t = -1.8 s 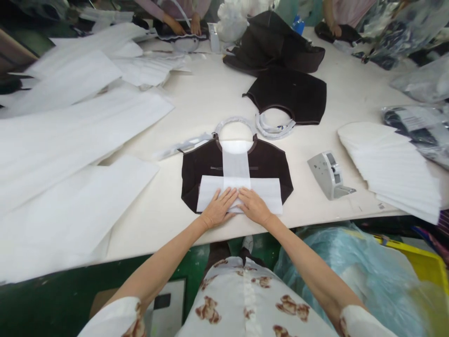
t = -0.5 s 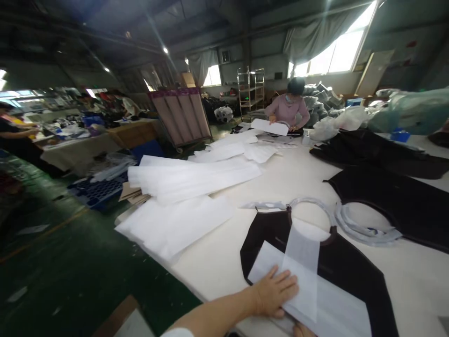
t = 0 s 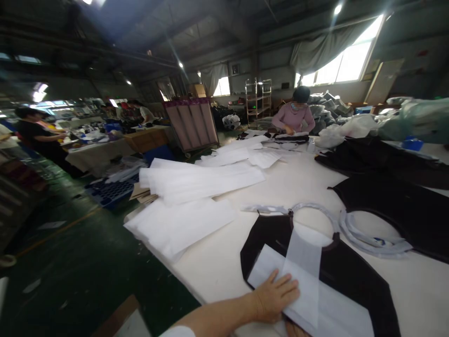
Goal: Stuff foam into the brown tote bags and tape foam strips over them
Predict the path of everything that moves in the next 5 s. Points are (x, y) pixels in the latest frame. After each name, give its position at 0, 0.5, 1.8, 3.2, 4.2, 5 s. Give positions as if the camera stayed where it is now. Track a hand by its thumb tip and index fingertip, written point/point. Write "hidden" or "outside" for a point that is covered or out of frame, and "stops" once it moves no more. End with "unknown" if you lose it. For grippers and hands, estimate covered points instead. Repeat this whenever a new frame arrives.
brown tote bag with foam sheet: (314, 274) (304, 267) (303, 264) (289, 257) hidden (293, 257)
narrow white foam strip: (302, 271) (304, 263) (304, 264) (299, 261) hidden (298, 260)
left hand: (282, 308)/(296, 289) (285, 290)/(299, 284) (274, 307)/(298, 287) (276, 282)/(297, 294) unknown
right hand: (280, 307)/(271, 295) (290, 336)/(279, 321) (300, 312)/(301, 320) (312, 301)/(313, 297) outside outside

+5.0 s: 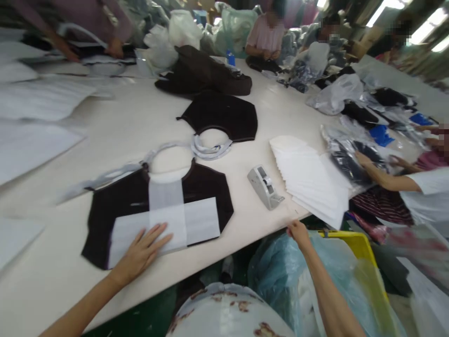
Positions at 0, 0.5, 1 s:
piece of clear tape: (287, 227) (183, 243) (173, 236)
right hand: (281, 219)/(286, 226) (190, 244)/(192, 249) (181, 236)/(179, 236)

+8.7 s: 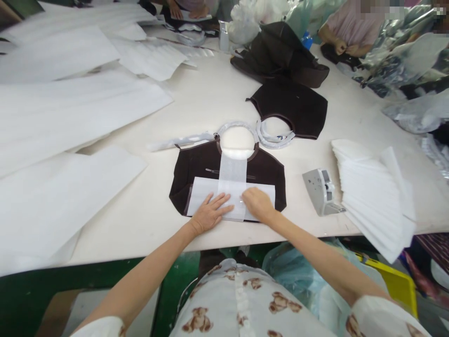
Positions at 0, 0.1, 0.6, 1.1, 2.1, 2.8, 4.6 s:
piece of clear tape: hidden hidden hidden hidden (330, 193) (335, 215) (222, 194)
left hand: (218, 213)/(232, 207) (218, 213)/(232, 207) (216, 211)/(220, 207) (217, 206)/(216, 208) (212, 201)/(211, 203) (215, 200)/(210, 201) (217, 210)/(217, 208)
right hand: (240, 198)/(242, 198) (234, 220)/(233, 209) (229, 236)/(229, 209) (228, 235)/(226, 210) (330, 193)/(329, 198) (337, 214)/(338, 219) (225, 196)/(230, 190)

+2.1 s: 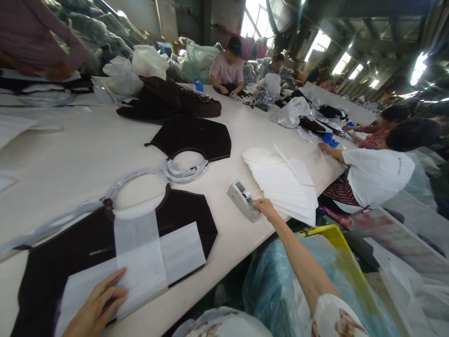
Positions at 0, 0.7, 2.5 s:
piece of clear tape: (253, 202) (264, 220) (133, 275)
left hand: (119, 297)/(121, 298) (121, 293)/(117, 298) (128, 307)/(124, 305)
right hand: (253, 203)/(254, 208) (264, 218)/(267, 222) (137, 276)/(146, 262)

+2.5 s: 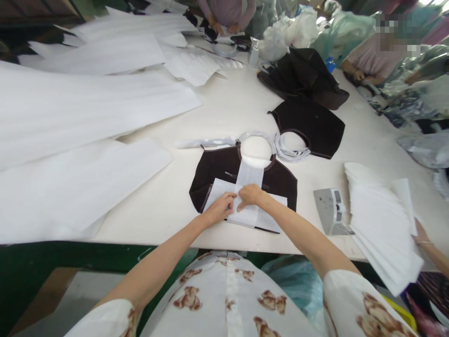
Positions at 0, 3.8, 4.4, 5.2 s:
brown tote bag with foam sheet: (244, 187) outside outside hidden
brown tote bag: (309, 127) (309, 127) (303, 121) (257, 167)
left hand: (231, 212)/(231, 210) (232, 158)/(229, 150) (230, 162)/(227, 153) (208, 140)/(206, 139)
right hand: (239, 199)/(244, 194) (294, 170)/(291, 155) (289, 142)/(284, 139) (342, 65)/(340, 57)

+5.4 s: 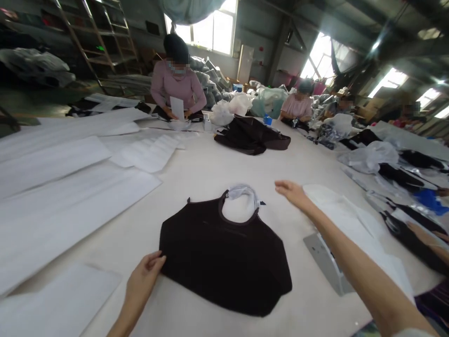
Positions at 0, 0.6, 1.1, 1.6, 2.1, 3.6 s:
brown tote bag: (224, 255) (232, 263) (230, 290) (234, 278) (225, 276) (242, 283)
left hand: (165, 252)/(160, 253) (174, 265)/(170, 264) outside (192, 308)/(196, 296) (232, 311)/(231, 296) (226, 312)/(228, 288)
right hand: (277, 190)/(275, 187) (287, 255)/(292, 243) outside/(276, 324) (271, 301)/(271, 294) outside/(240, 311) (268, 334)/(261, 307)

